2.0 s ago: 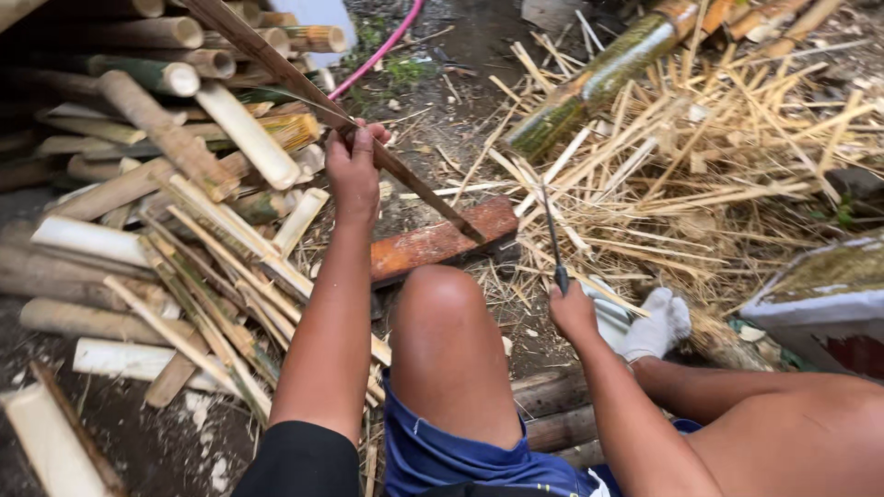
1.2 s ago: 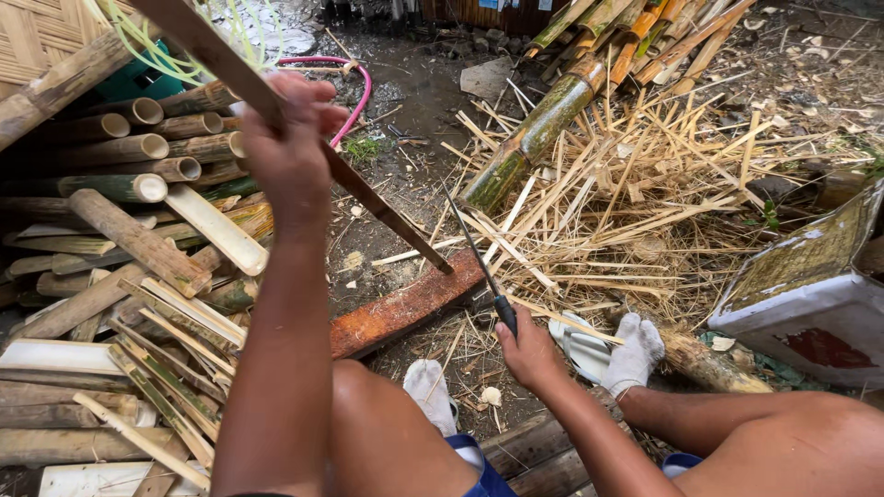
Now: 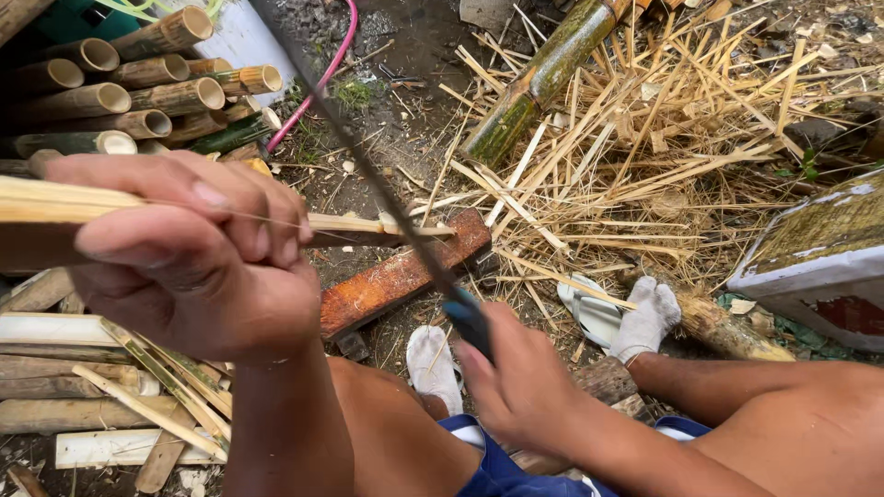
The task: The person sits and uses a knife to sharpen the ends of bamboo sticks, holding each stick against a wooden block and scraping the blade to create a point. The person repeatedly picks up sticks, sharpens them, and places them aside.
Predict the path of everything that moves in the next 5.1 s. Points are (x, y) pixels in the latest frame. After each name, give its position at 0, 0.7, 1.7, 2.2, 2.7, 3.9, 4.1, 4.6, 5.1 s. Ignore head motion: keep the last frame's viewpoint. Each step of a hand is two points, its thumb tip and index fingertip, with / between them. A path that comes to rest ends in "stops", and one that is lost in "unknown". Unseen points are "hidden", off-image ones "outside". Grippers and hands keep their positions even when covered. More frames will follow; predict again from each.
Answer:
long knife with dark and blue handle: (373, 179) (310, 201) (303, 207) (429, 245) (429, 221) (429, 251) (398, 249) (443, 264) (515, 275)
left hand: (110, 242)/(200, 216) (128, 234)/(207, 213) unknown
right hand: (461, 352)/(466, 319) (439, 340)/(455, 307) (434, 316)/(442, 294) (444, 283)/(456, 283) (456, 275)/(469, 277) (444, 293)/(450, 290) (431, 295)/(436, 281) (453, 300)/(462, 284) (512, 315)/(515, 321)

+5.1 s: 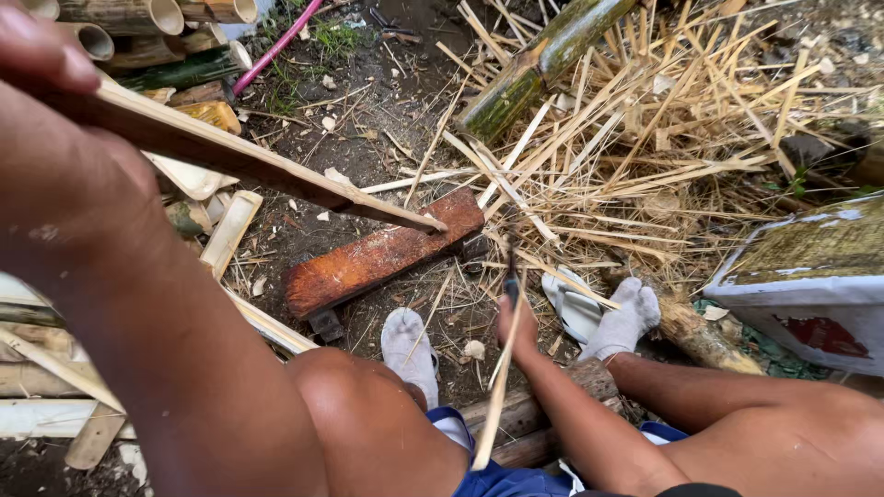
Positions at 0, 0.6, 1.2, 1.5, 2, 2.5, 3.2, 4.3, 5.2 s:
long split bamboo stick: hidden hidden hidden hidden hidden hidden (251, 183) (229, 156) (342, 249)
long knife with dark and blue handle: (511, 255) (462, 187) (421, 144) (320, 169) (401, 196) (390, 210) (453, 231) (504, 210) (506, 191)
right hand: (504, 296)/(505, 302) (507, 301)/(508, 299) (502, 368)/(509, 313) (470, 356)/(478, 319) (454, 294)/(477, 287) (438, 303)/(452, 289) (479, 285)/(490, 282) (515, 275)/(515, 288) (509, 315)/(513, 287)

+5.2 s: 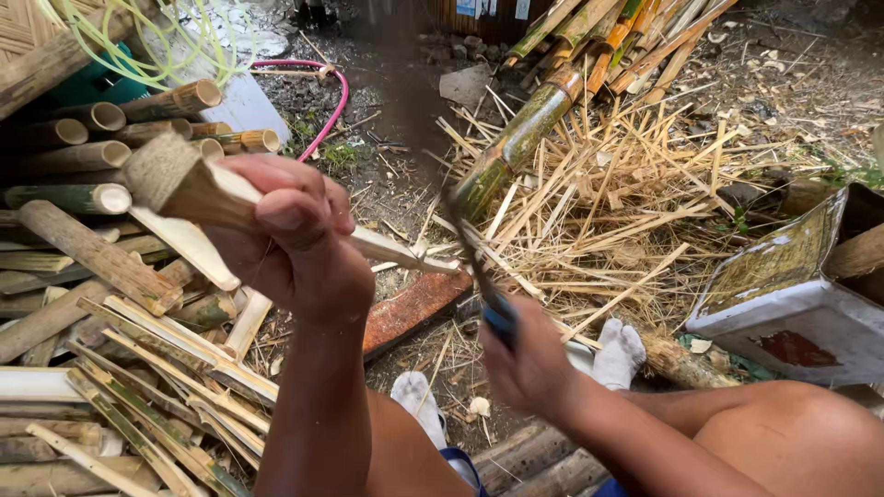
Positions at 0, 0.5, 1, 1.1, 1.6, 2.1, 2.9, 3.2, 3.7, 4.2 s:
long split bamboo stick: (352, 237) (351, 220) (348, 227) (342, 215) (332, 232) (310, 245) (290, 259) (300, 292) (273, 293) (259, 276)
long knife with dark and blue handle: (463, 235) (393, 243) (429, 271) (409, 241) (370, 233) (342, 220) (369, 252) (379, 264) (375, 286) (404, 284)
left hand: (278, 217)/(294, 193) (261, 171)/(277, 159) (255, 155)/(271, 155) (235, 160)/(262, 156) (216, 221)/(230, 215) (173, 242)/(218, 241) (154, 275)/(204, 291) (142, 305)/(192, 321) (85, 311)/(133, 336) (83, 280)/(119, 300)
right hand: (477, 326)/(478, 306) (447, 319)/(451, 308) (468, 324)/(479, 334) (471, 332)/(479, 333) (463, 356)/(465, 333) (466, 350)/(465, 323) (432, 337)/(444, 318) (441, 357)/(450, 334) (428, 356)/(435, 333) (435, 324)/(438, 316)

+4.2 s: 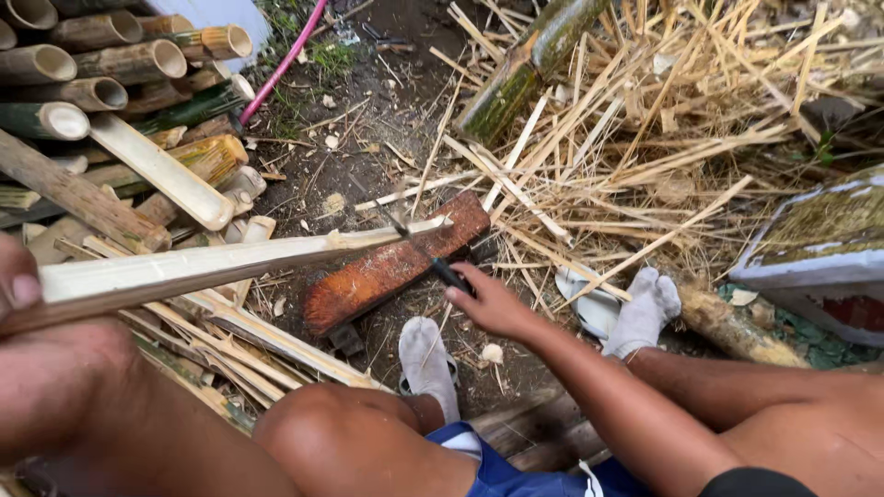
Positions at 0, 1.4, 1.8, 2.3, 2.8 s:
long knife with dark and blue handle: (412, 240) (318, 291) (311, 238) (222, 265) (428, 236)
left hand: outside/(15, 324) outside/(35, 319) outside/(26, 318) (11, 276)/(50, 318) outside/(11, 310)
right hand: (449, 289)/(453, 276) (391, 369)/(405, 340) (397, 330)/(416, 321) (402, 340)/(415, 320) (437, 275)/(454, 283)

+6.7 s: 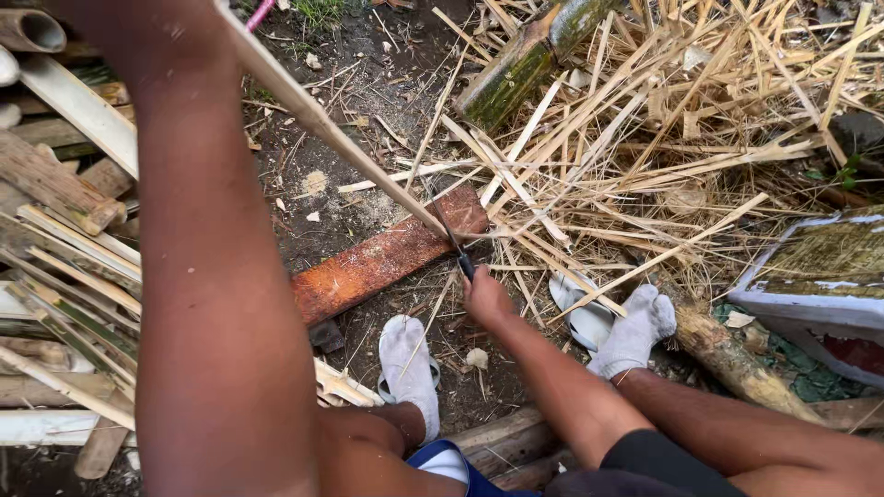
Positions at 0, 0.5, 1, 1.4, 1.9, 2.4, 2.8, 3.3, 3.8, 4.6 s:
long split bamboo stick: hidden (145, 183) (79, 288) (133, 280) (162, 279) (104, 305) (75, 305) (118, 311) (81, 317) (82, 324)
long knife with dark and blue handle: (453, 240) (457, 254) (327, 260) (181, 264) (371, 239) (370, 252) (394, 254) (337, 266) (439, 252) (395, 226)
right hand: (462, 277)/(473, 280) (478, 311)/(493, 297) (391, 351)/(399, 326) (352, 387)/(362, 345) (410, 306)/(427, 302) (422, 306)/(432, 292) (425, 300)/(438, 295) (392, 335)/(405, 313) (451, 300)/(470, 298) (429, 307)/(442, 303)

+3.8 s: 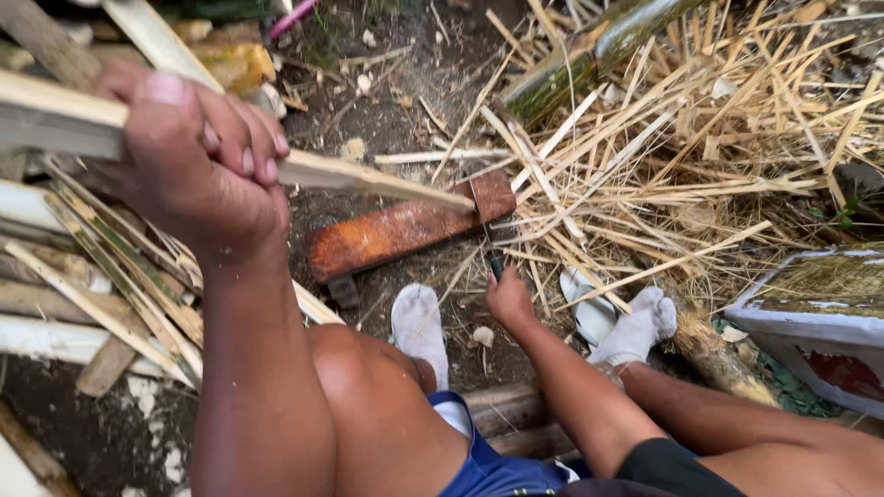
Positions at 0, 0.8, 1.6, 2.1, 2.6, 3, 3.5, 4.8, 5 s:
long split bamboo stick: (293, 167) (307, 168) (234, 126) (313, 143) (304, 117) (280, 127) (250, 125) (309, 136) (317, 140)
long knife with dark and blue handle: (485, 228) (455, 193) (460, 203) (392, 174) (476, 193) (485, 213) (474, 226) (444, 188) (450, 218)
left hand: (171, 87)/(174, 124) (192, 115)/(201, 152) (145, 126)/(251, 97) (222, 104)/(275, 109) (185, 66)/(247, 84) (99, 71)/(178, 91) (95, 63)/(170, 86) (182, 51)/(227, 73) (172, 66)/(231, 100)
right hand: (489, 273)/(505, 276) (475, 273)/(485, 272) (475, 280)/(490, 284) (454, 289)/(467, 276) (483, 241)/(495, 244) (485, 249)/(498, 253) (475, 260)/(489, 261) (467, 254)/(477, 255) (464, 256)/(474, 251)

